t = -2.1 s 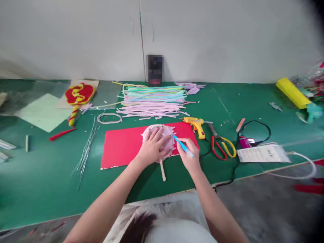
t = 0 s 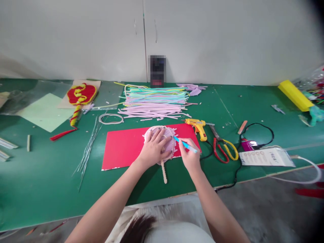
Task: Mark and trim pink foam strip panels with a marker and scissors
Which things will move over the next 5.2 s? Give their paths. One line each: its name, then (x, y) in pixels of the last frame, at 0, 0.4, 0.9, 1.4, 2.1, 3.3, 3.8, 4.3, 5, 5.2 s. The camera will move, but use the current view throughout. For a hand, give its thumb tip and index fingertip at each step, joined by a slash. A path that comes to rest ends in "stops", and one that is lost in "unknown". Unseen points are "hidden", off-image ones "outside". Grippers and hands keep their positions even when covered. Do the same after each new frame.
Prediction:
blue marker pen: (185, 144) (189, 144) (186, 145) (186, 148) (188, 152) (190, 144) (187, 137) (187, 148) (187, 159) (186, 158)
right hand: (182, 141)/(179, 141) (183, 140)/(181, 141) (182, 141)/(179, 140) (181, 144)/(178, 144) (182, 147)/(180, 148) (186, 140)/(184, 139) (181, 134)/(179, 135) (182, 143)/(179, 145) (181, 153)/(177, 154) (181, 154)/(178, 155)

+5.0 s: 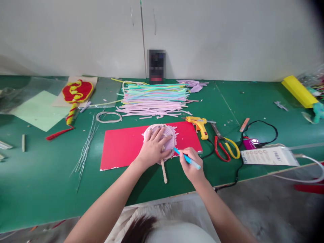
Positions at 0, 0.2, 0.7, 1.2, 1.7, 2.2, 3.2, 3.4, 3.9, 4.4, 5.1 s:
blue marker pen: (187, 159) (186, 158) (186, 164) (185, 167) (193, 161) (189, 145) (186, 142) (186, 142) (186, 138) (189, 154) (185, 154)
right hand: (181, 153)/(178, 154) (182, 154)/(178, 154) (181, 158)/(177, 158) (180, 161)/(177, 161) (187, 155)/(183, 154) (183, 144)/(181, 140) (180, 141)/(178, 137) (179, 139)/(177, 135) (180, 136)/(178, 132) (184, 150)/(183, 146) (181, 152)/(179, 151)

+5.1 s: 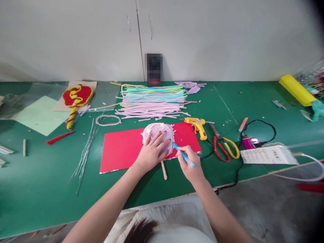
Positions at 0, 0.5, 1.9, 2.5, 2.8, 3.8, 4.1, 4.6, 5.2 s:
blue marker pen: (184, 155) (181, 156) (179, 171) (179, 169) (183, 169) (184, 156) (181, 163) (182, 161) (179, 164)
right hand: (180, 153)/(178, 152) (178, 154)/(176, 153) (176, 166)/(172, 165) (177, 166)/(172, 164) (180, 166)/(176, 164) (180, 154)/(178, 153) (177, 159)/(175, 159) (179, 159)/(175, 158) (177, 161)/(173, 161)

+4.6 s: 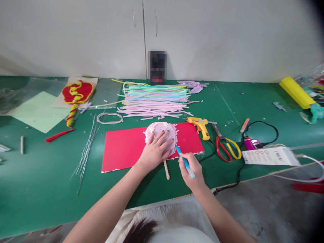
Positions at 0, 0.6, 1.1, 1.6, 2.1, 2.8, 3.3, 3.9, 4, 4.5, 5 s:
blue marker pen: (185, 161) (183, 164) (185, 151) (188, 157) (187, 158) (185, 169) (183, 169) (185, 160) (185, 161) (195, 161) (203, 161)
left hand: (169, 150)/(173, 141) (169, 150)/(173, 141) (169, 150)/(173, 141) (169, 150)/(172, 142) (169, 150)/(172, 141) (169, 150)/(173, 141) (169, 150)/(173, 141) (169, 151)/(172, 141) (169, 151)/(172, 141) (169, 150)/(173, 141) (176, 145)/(175, 144)
right hand: (182, 159)/(179, 158) (181, 161)/(176, 161) (182, 149)/(180, 147) (184, 153)/(182, 154) (184, 155)/(181, 156) (181, 164)/(177, 165) (181, 166)/(177, 168) (182, 156)/(179, 158) (182, 157)/(179, 160) (191, 156)/(189, 159) (198, 156)/(196, 158)

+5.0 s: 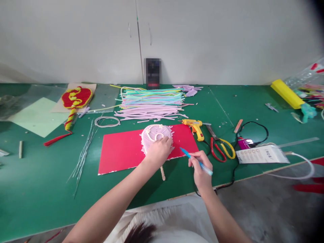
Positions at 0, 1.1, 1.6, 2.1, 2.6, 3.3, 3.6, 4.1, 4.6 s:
blue marker pen: (196, 161) (186, 160) (184, 159) (179, 165) (187, 168) (182, 162) (184, 163) (184, 161) (186, 160)
left hand: (171, 146)/(170, 146) (144, 134)/(146, 134) (163, 150)/(169, 146) stops
right hand: (192, 156)/(190, 158) (182, 156)/(181, 157) (180, 155)/(178, 157) (177, 163)/(174, 164) (183, 162)/(179, 160) (175, 153)/(176, 161) (175, 154)/(177, 162) (175, 154)/(177, 162) (177, 152)/(179, 161)

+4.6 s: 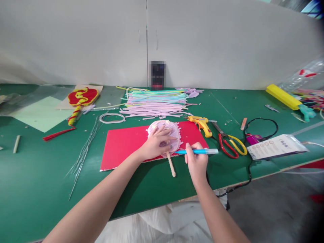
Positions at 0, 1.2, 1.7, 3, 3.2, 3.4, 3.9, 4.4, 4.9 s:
blue marker pen: (197, 152) (193, 153) (192, 152) (193, 151) (190, 152) (192, 152) stops
right hand: (187, 144)/(190, 154) (183, 145)/(186, 156) (181, 144)/(185, 154) (183, 146)/(185, 154) (180, 147)/(182, 156) (181, 147)/(184, 156) stops

